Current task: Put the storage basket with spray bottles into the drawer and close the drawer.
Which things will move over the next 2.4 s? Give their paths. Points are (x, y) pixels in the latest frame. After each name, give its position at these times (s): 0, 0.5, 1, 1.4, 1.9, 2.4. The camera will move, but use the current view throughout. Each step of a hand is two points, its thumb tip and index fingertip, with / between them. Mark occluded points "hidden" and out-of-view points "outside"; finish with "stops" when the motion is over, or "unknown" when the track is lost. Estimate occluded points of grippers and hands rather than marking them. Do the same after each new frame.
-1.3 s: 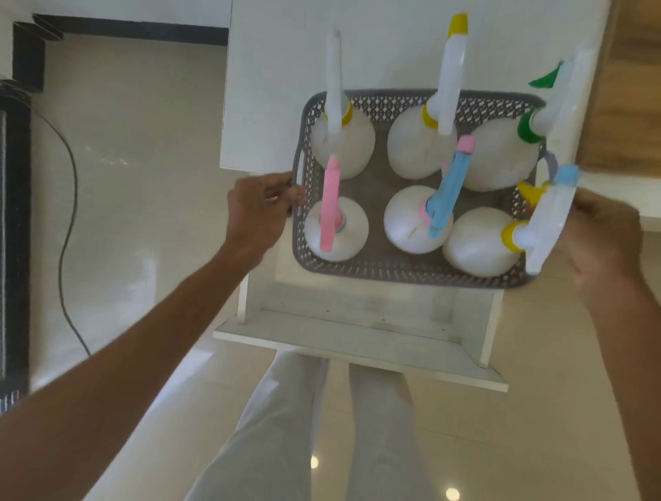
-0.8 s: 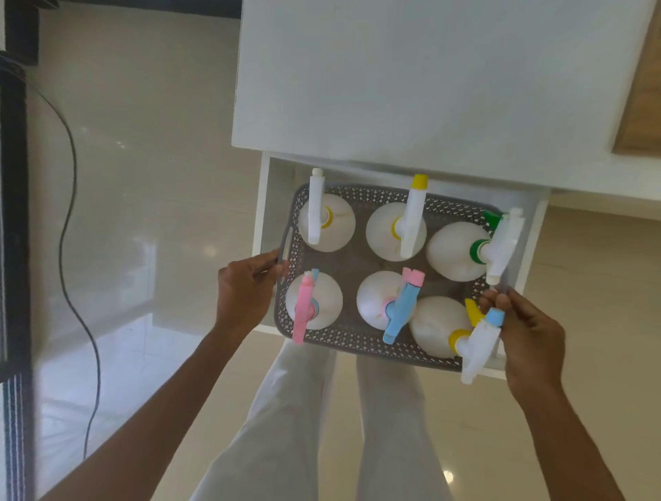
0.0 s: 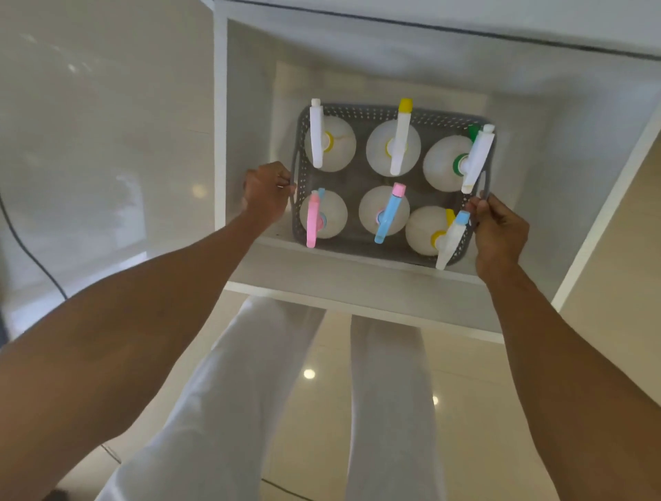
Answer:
gray basket with spray bottles: (388, 184) (393, 183) (396, 186) (396, 186) (415, 99) (424, 51)
white drawer: (403, 227) (403, 227) (403, 227) (401, 240) (420, 167) (439, 78)
left hand: (287, 189)/(287, 186) (289, 185)/(286, 172) (301, 330)/(302, 286) (321, 343)/(306, 285) (330, 272)/(317, 207) (346, 156)/(333, 82)
right hand: (476, 206)/(476, 200) (480, 212)/(483, 206) (411, 355)/(426, 318) (399, 356)/(424, 312) (422, 282)/(452, 234) (457, 193)/(494, 114)

